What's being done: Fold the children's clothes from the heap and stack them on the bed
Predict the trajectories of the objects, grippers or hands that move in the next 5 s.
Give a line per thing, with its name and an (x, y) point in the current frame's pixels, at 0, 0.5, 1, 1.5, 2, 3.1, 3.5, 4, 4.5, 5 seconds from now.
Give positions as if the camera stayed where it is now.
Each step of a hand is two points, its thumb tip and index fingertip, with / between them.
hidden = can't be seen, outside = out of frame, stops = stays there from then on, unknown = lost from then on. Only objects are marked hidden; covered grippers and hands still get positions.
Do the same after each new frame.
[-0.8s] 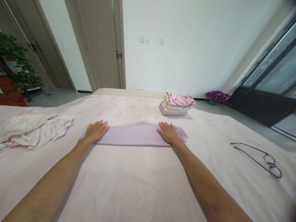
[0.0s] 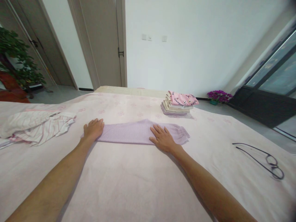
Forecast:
lilac ribbed children's pants: (140, 133) (140, 133) (140, 133) (138, 133) (139, 133) (146, 132) (155, 132) (155, 132) (158, 132) (160, 134)
left hand: (103, 123)/(103, 121) (103, 123)/(103, 122) (98, 125)/(95, 120) (92, 129)/(86, 132) (95, 129)/(88, 131) (112, 120)/(111, 115) (154, 139)/(157, 130) (137, 141)/(144, 129) (134, 140)/(140, 130) (139, 140)/(147, 138)
right hand: (150, 138)/(151, 128) (172, 133)/(173, 126) (172, 133)/(173, 126) (172, 133)/(172, 127) (172, 133)/(172, 127) (152, 141)/(148, 142) (158, 133)/(151, 135) (158, 128)/(158, 126) (174, 126)/(171, 120) (182, 135)/(178, 126)

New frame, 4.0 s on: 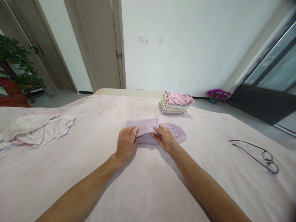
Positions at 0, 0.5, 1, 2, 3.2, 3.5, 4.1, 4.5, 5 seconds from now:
lilac ribbed children's pants: (151, 131) (154, 131) stops
left hand: (134, 140)/(140, 129) (131, 140)/(136, 129) (136, 140)/(144, 137) (146, 151)/(150, 141) (138, 121)/(140, 124) (135, 120)/(137, 121) (135, 145)/(138, 135) (135, 140)/(139, 136) (133, 140)/(137, 134)
right hand: (153, 127)/(153, 125) (170, 125)/(167, 119) (178, 133)/(175, 125) (172, 130)/(172, 123) (167, 132)/(168, 126) (167, 132)/(168, 126) (171, 130)/(173, 125) (171, 130)/(174, 127) (171, 130)/(174, 127)

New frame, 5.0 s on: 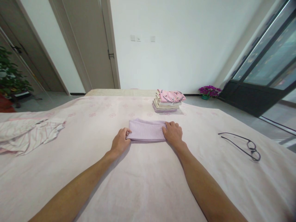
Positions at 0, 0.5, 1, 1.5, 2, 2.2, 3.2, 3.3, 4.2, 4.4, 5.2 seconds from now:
lilac ribbed children's pants: (148, 131) (148, 131) (151, 131) (150, 132) (149, 131) (144, 132) (135, 132) (137, 134) (150, 128) (150, 128) (146, 130)
left hand: (126, 139)/(130, 133) (124, 143)/(132, 140) (148, 133)/(146, 126) (135, 130)/(131, 122) (137, 128)/(135, 127) (129, 127)/(128, 127) (122, 125)/(121, 121) (130, 122)/(128, 116) (151, 132)/(149, 124) (153, 135)/(151, 126) (141, 146)/(145, 138)
right hand: (164, 127)/(166, 124) (163, 128)/(166, 124) (163, 127)/(166, 124) (165, 127)/(167, 124) (169, 127)/(175, 120) (166, 128)/(171, 120) (129, 138)/(127, 131) (141, 121)/(134, 122) (157, 131)/(156, 124) (158, 131)/(157, 126) (154, 132)/(156, 131)

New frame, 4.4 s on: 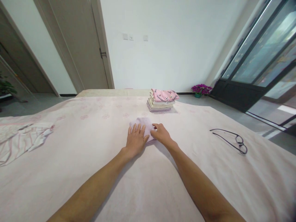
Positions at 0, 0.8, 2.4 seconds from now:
lilac ribbed children's pants: (145, 128) (141, 131) (139, 105)
left hand: (148, 135)/(145, 126) (135, 147)/(140, 139) (113, 135)/(118, 131)
right hand: (152, 131)/(152, 126) (148, 132)/(151, 131) (142, 105)/(145, 101)

